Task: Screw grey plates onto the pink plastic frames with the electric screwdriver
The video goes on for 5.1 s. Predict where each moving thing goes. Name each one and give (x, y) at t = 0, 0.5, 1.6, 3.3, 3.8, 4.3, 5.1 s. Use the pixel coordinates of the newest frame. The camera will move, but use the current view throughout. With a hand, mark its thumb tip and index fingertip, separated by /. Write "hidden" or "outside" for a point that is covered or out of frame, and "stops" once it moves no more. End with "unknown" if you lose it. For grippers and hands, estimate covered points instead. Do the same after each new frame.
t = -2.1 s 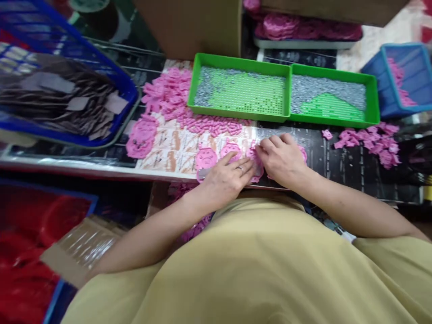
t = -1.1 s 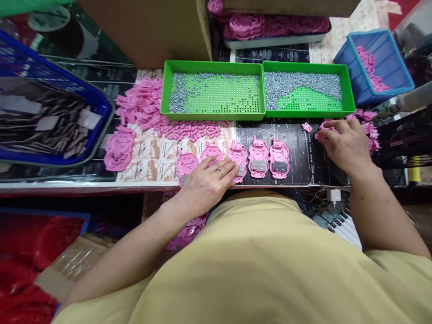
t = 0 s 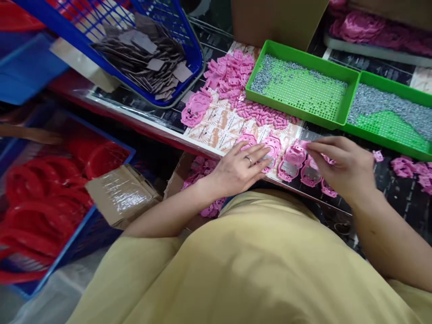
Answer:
left hand: (263, 172)/(270, 160) (265, 170)/(271, 162) (275, 172)/(280, 160) (248, 165)/(250, 149) (256, 151)/(256, 131) (260, 150)/(261, 132) (268, 150)/(268, 133)
right hand: (309, 151)/(305, 146) (275, 146)/(276, 146) (303, 164)/(300, 156) unknown

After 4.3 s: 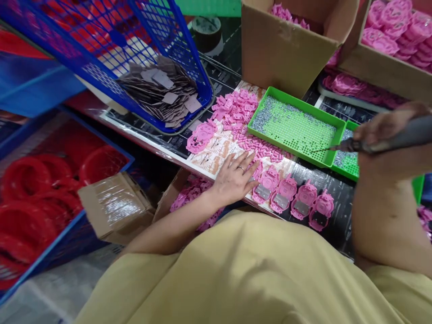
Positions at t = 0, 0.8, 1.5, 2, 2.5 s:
grey electric screwdriver: (395, 137) (335, 103) (331, 108) (297, 137) hidden
left hand: (257, 181)/(258, 163) (264, 182)/(265, 165) (266, 178)/(267, 161) stops
right hand: outside/(412, 81) (309, 91)/(309, 98) (323, 89)/(318, 84) (295, 130)/(284, 118) unknown

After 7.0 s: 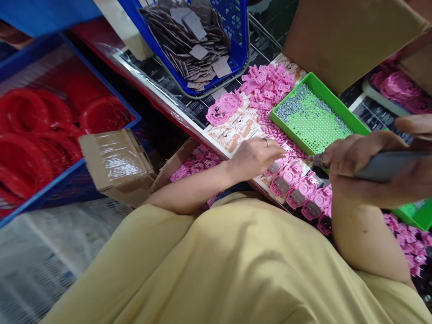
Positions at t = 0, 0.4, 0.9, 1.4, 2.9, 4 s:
grey electric screwdriver: hidden (365, 143) (390, 172) (421, 207) (403, 193) outside
left hand: (286, 158)/(284, 157) (287, 168)/(282, 168) (302, 175)/(288, 170) (306, 176)/(300, 173) (294, 177)/(292, 171) (305, 198)/(313, 183)

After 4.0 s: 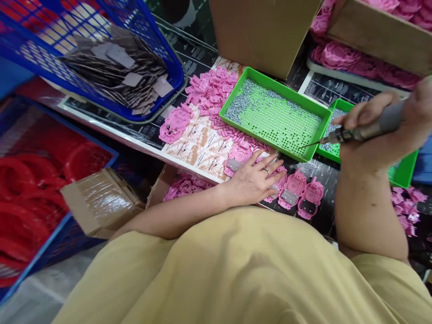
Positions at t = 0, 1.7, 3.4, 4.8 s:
grey electric screwdriver: (381, 121) (341, 148) (377, 143) (420, 195)
left hand: (278, 190)/(284, 173) (280, 187)/(284, 170) (278, 186)/(278, 171) (291, 200)/(302, 182)
right hand: (417, 89)/(415, 76) (341, 141)/(337, 120) (387, 123)/(375, 113) (407, 178)/(394, 164)

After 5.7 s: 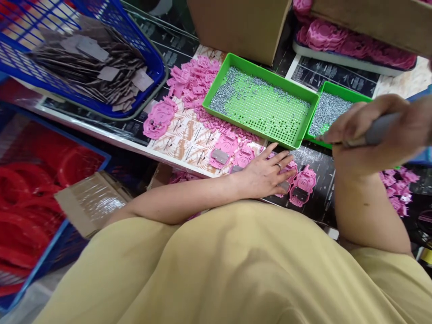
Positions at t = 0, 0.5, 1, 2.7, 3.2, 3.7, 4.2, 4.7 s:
grey electric screwdriver: hidden hidden (383, 165) (413, 182) (399, 136) (385, 87) (372, 85) (407, 178)
left hand: (285, 191)/(294, 172) (286, 193)/(294, 171) (285, 190)/(295, 174) (294, 199)/(308, 182) (301, 205)/(311, 180) stops

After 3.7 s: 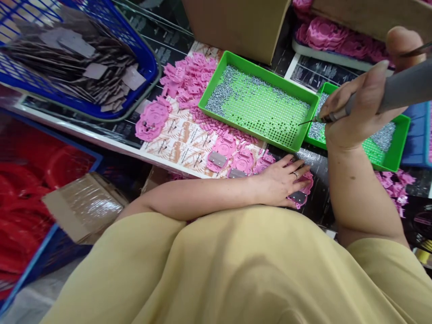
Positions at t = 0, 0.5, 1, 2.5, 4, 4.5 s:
grey electric screwdriver: (391, 93) (378, 91) (411, 188) outside stops
left hand: (297, 205)/(307, 181) (296, 206)/(308, 181) (297, 206)/(307, 181) (243, 189)/(254, 166) (213, 125)/(222, 112) (226, 105)/(232, 98)
right hand: (374, 75)/(381, 63) (351, 70)/(348, 81) (424, 172)/(427, 137) (287, 211)/(296, 194) (279, 141)/(286, 141) (293, 132)/(294, 120)

